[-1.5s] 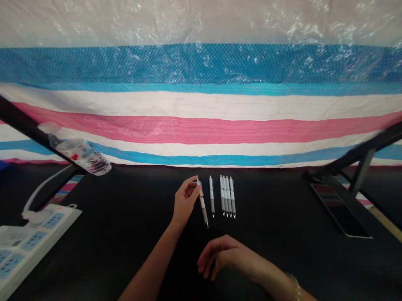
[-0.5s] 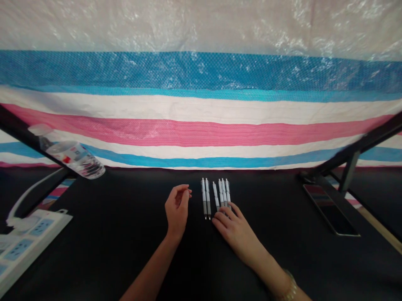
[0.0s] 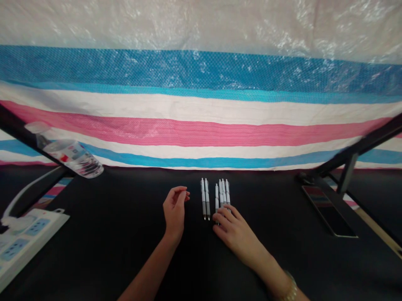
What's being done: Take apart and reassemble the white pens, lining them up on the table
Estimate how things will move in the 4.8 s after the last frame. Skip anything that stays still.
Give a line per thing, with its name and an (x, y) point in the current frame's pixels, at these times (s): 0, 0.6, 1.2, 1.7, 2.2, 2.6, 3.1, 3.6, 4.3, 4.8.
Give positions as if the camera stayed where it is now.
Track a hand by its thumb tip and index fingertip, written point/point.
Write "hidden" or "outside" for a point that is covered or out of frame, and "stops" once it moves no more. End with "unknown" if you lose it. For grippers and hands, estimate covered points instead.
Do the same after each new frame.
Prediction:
white pen with gray grip: (217, 205) (229, 206) (202, 212) (204, 217) (204, 222) (203, 221) (203, 220) (202, 220) (196, 212) (196, 213)
left hand: (185, 191)/(186, 189) (195, 191)/(197, 193) (198, 193)/(199, 192) (202, 201)/(202, 201) (203, 198)/(202, 201) (202, 198)/(202, 200) (202, 198)/(201, 200) (202, 197)/(200, 199) (191, 188)/(190, 187) (189, 187)/(189, 187)
right hand: (215, 226)/(215, 230) (247, 217)/(250, 220) (208, 234)/(202, 228) (209, 234)/(210, 250) (207, 234)/(202, 243) (208, 236)/(202, 241) (206, 239)/(202, 240) (207, 237)/(204, 240) (203, 256)/(206, 249) (202, 257)/(206, 248)

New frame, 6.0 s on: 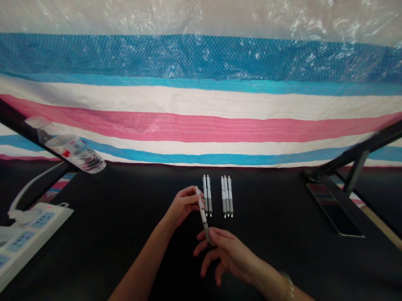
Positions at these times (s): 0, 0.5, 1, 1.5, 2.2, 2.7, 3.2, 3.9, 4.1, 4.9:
white pen with gray grip: (203, 217) (203, 217) (204, 216) (205, 213) (201, 211) (201, 206) (198, 205) (203, 198) stops
white pen with gray grip: (224, 197) (224, 197) (224, 197) (224, 197) (224, 197) (224, 197) (224, 197) (224, 197) (224, 197) (233, 202)
left hand: (202, 196)/(201, 197) (202, 196)/(200, 197) (203, 196)/(202, 197) (206, 197)/(206, 194) (203, 193)/(199, 182) (199, 189)/(194, 179) (197, 187)/(192, 178) (199, 192)/(198, 181) (199, 192)/(199, 182) (200, 193)/(198, 187)
right hand: (207, 233)/(201, 242) (205, 237)/(206, 241) (206, 235)/(206, 245) (208, 231)/(201, 243) (217, 251)/(199, 237) (216, 254)/(199, 244) (215, 259)/(205, 259) (224, 237)/(211, 233) (231, 222)/(216, 211) (238, 210)/(237, 209)

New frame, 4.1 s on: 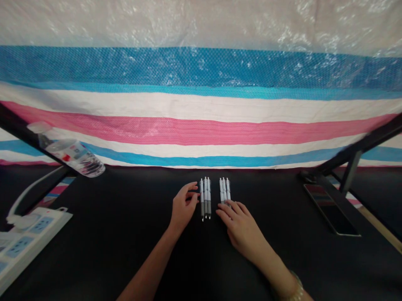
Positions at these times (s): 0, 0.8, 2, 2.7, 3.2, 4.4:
white pen with gray grip: (222, 199) (231, 203) (204, 216) (203, 219) (203, 218) (200, 214)
left hand: (198, 195)/(198, 184) (198, 196)/(197, 190) (200, 201)/(202, 199) (202, 199)/(200, 200) (202, 197)/(199, 199) (197, 191)/(194, 194)
right hand: (229, 224)/(215, 213) (236, 211)/(235, 210) (210, 233)/(207, 253) (207, 232)/(202, 242) (207, 233)/(204, 237) (203, 248)/(208, 245)

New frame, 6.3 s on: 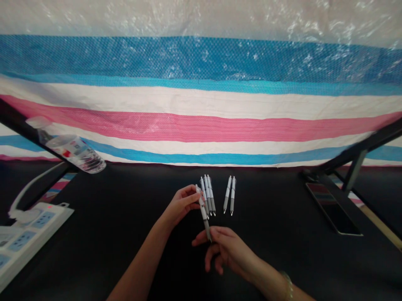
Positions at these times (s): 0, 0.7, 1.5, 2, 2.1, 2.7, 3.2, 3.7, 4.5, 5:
white pen with gray grip: (204, 215) (203, 214) (206, 215) (202, 211) (202, 210) (199, 205) (196, 203) (204, 201) stops
white pen with gray grip: (227, 195) (227, 195) (227, 195) (227, 195) (227, 195) (227, 195) (227, 195) (227, 195) (223, 198) (235, 201)
left hand: (203, 195)/(201, 195) (202, 194)/(199, 195) (204, 195)/(202, 195) (203, 192)/(198, 184) (202, 191)/(197, 183) (195, 185)/(190, 179) (195, 185)/(190, 178) (200, 194)/(200, 184) (200, 193)/(202, 186) (199, 190)/(199, 185)
right hand: (208, 229)/(202, 238) (209, 228)/(204, 239) (209, 228)/(206, 247) (211, 249)/(197, 237) (212, 250)/(198, 237) (211, 257)/(198, 251) (212, 263)/(198, 261) (214, 256)/(202, 257) (220, 218)/(218, 219) (245, 208)/(251, 210)

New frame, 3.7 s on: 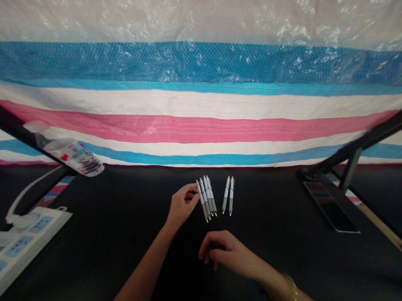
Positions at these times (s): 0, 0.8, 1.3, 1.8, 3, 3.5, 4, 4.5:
white pen with gray grip: (226, 195) (222, 198) (233, 201) (204, 209) (201, 214) stops
left hand: (199, 195)/(199, 185) (198, 194)/(201, 187) (197, 191)/(198, 186) (198, 190)/(200, 193) (197, 190)/(199, 197) stops
right hand: (213, 257)/(201, 257) (219, 218)/(217, 220) (243, 208)/(249, 210) (212, 223)/(207, 220) (208, 227)/(206, 237) (206, 231)/(203, 241) stops

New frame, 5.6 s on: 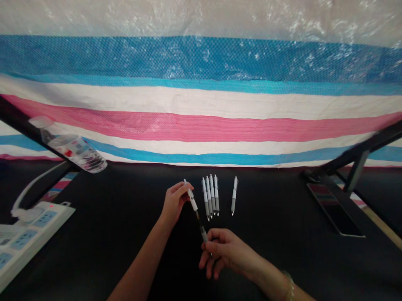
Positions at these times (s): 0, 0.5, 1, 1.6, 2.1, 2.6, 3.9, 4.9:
white pen with gray grip: (196, 210) (196, 210) (204, 216) (204, 220) (202, 215) (202, 214) (203, 212) (207, 208)
left hand: (191, 185)/(192, 190) (192, 184)/(193, 189) (205, 195)/(205, 198) (204, 197)/(205, 204) (200, 190)/(201, 197) (199, 190)/(201, 196) (200, 190)/(201, 196) (206, 196)/(206, 187)
right hand: (203, 244)/(205, 246) (202, 244)/(206, 246) (205, 238)/(208, 240) (206, 236)/(203, 247) (205, 237)/(208, 244) (206, 236)/(206, 242) (207, 232)/(207, 244) (212, 226)/(208, 238)

